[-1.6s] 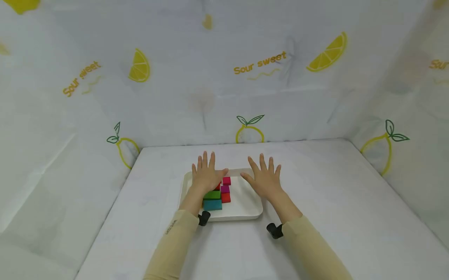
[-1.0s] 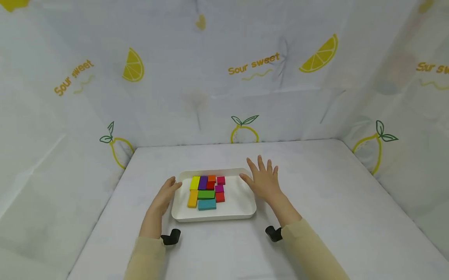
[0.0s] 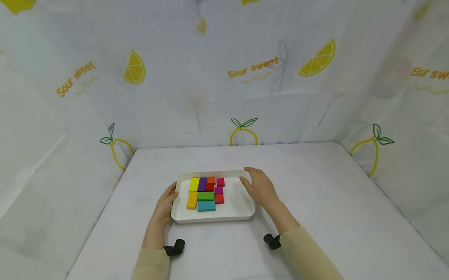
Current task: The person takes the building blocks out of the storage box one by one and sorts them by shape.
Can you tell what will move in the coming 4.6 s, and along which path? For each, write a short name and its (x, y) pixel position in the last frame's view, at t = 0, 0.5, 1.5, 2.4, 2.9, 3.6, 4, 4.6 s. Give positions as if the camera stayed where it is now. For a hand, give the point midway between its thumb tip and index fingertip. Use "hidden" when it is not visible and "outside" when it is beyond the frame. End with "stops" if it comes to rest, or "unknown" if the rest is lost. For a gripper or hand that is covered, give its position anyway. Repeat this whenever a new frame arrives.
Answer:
pink square block: (220, 182) (220, 182) (220, 182) (221, 182) (220, 181) (221, 179) (243, 161) (254, 177)
right hand: (248, 174) (242, 174) (229, 177) (228, 179) (227, 179) (227, 177) (249, 161) (261, 175)

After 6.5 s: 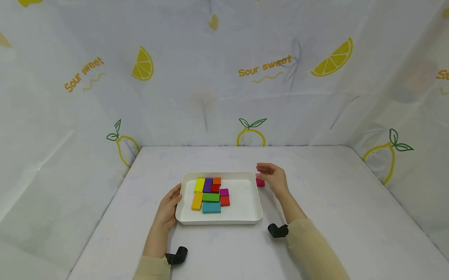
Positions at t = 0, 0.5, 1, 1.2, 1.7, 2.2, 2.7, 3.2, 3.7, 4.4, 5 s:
magenta square block: (224, 192) (224, 192) (224, 192) (224, 192) (226, 191) (227, 191) (227, 190) (227, 190) (227, 191) (263, 170) (271, 180)
right hand: (262, 170) (236, 181) (230, 188) (229, 188) (231, 188) (231, 189) (231, 188) (231, 189) (232, 189) (269, 169) (277, 178)

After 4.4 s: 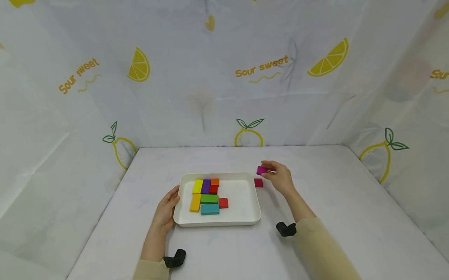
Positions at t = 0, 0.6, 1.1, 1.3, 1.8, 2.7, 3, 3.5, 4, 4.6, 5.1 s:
magenta square block: (261, 170) (269, 181) stops
coral red square block: (223, 203) (223, 203) (223, 203) (223, 203) (223, 203) (223, 203) (223, 203) (223, 204) (223, 204) (233, 191) (265, 176)
right hand: (267, 169) (275, 178) (273, 179) (273, 179) (274, 176) (228, 196) (227, 202) (227, 202) (227, 203) (238, 189) (271, 175)

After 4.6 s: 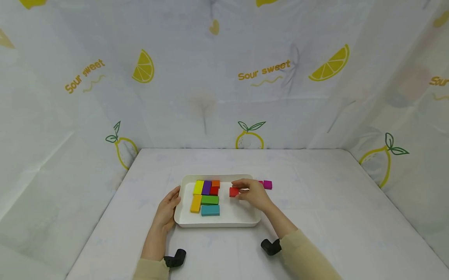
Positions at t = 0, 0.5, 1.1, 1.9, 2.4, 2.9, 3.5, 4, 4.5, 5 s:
coral red square block: (234, 192) (266, 178) (280, 184) (277, 185) stops
right hand: (239, 191) (272, 177) (286, 182) (283, 183) (283, 184) (281, 177) (231, 182) (221, 188) stops

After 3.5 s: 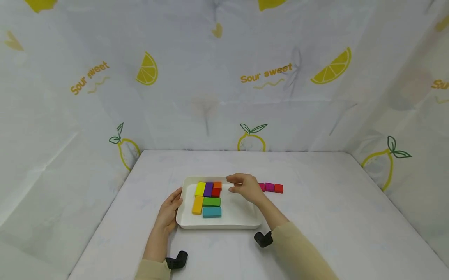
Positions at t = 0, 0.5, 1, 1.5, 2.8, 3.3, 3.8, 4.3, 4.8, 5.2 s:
dark red square block: (215, 193) (215, 193) (216, 193) (216, 192) (218, 192) (231, 188) (263, 178) (289, 183) (291, 188) (289, 188)
right hand: (233, 184) (223, 190) (223, 190) (223, 190) (224, 190) (238, 185) (272, 177) (300, 181) (300, 185) (298, 185)

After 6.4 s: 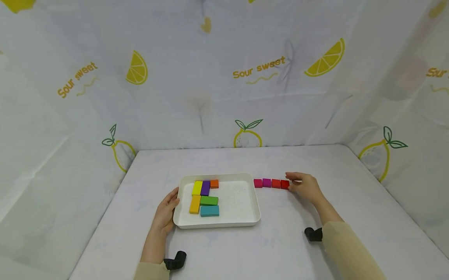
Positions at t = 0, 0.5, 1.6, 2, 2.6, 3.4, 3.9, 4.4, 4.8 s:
orange square block: (215, 184) (215, 184) (215, 184) (214, 184) (214, 184) (213, 185) (215, 182) (242, 172) (286, 171)
right hand: (293, 181) (277, 170) (223, 181) (219, 183) (220, 182) (219, 184) (221, 183) (250, 170) (294, 169)

